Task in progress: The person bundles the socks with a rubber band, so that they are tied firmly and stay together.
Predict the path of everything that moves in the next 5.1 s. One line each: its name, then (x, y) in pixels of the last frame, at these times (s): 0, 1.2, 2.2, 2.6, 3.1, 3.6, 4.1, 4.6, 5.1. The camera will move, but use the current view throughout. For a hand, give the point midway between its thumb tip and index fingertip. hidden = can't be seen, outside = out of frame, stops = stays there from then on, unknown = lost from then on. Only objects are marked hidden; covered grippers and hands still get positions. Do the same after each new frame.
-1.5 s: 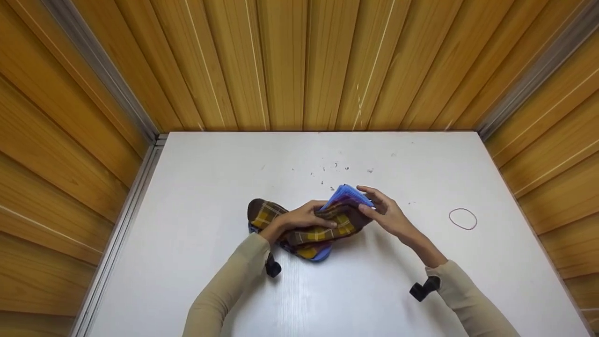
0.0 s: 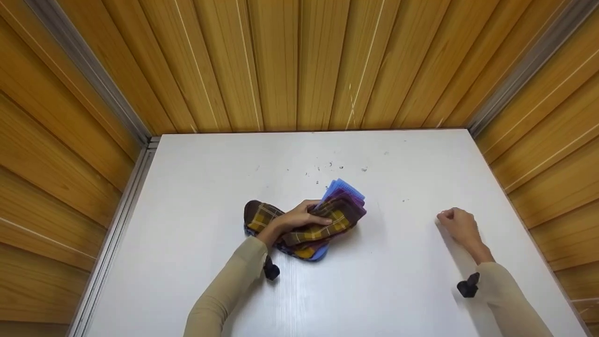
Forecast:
thin red rubber band: hidden (398, 209) (383, 200) (365, 207) (348, 209) (348, 210) (353, 209) (358, 209) (373, 217)
left hand: (339, 219) (339, 220) (338, 219) (338, 223) (339, 226) (337, 230) stops
right hand: (446, 220) (409, 206) (378, 200) (360, 209) (342, 214) (333, 221) (339, 219) (341, 211) (405, 217)

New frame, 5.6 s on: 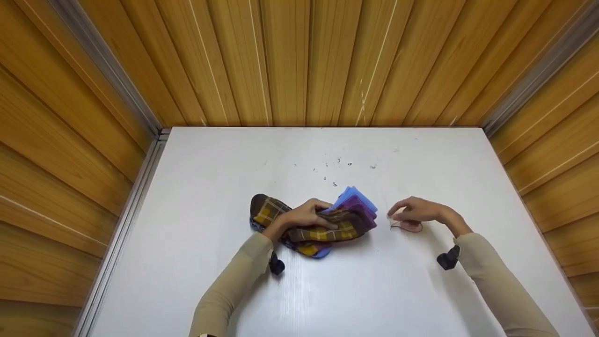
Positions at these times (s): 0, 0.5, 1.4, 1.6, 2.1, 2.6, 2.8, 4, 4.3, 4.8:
thin red rubber band: (394, 222) (398, 221) (380, 197) (375, 202) (354, 205) (348, 217) (349, 218) (347, 214) stops
left hand: (343, 227) (342, 228) (342, 227) (342, 227) (343, 228) (342, 228) (341, 225) (343, 212) (346, 209) (349, 209)
right hand: (398, 221) (405, 224) (380, 201) (372, 209) (352, 211) (347, 224) (348, 224) (348, 213) (354, 211) (353, 214)

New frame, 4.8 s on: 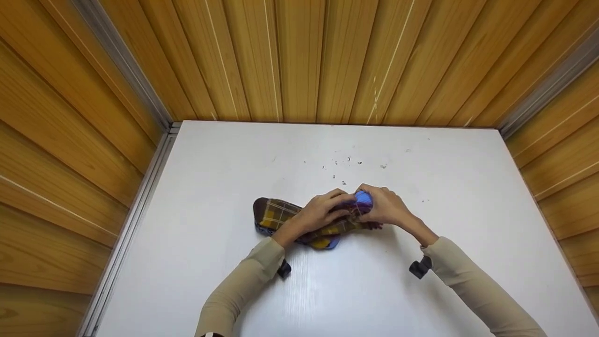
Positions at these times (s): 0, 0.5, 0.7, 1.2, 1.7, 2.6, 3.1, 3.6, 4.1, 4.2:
thin red rubber band: (353, 214) (352, 214) (355, 212) (362, 208) (358, 196) (354, 195) (353, 197) (353, 199) (351, 232) (350, 231)
left hand: (358, 208) (352, 208) (345, 203) (331, 194) (333, 194) (334, 195) (338, 202) (335, 198) (332, 191) (331, 189)
right hand: (362, 213) (358, 212) (363, 213) (377, 225) (396, 208) (376, 192) (361, 204) (366, 207) (342, 237) (342, 238)

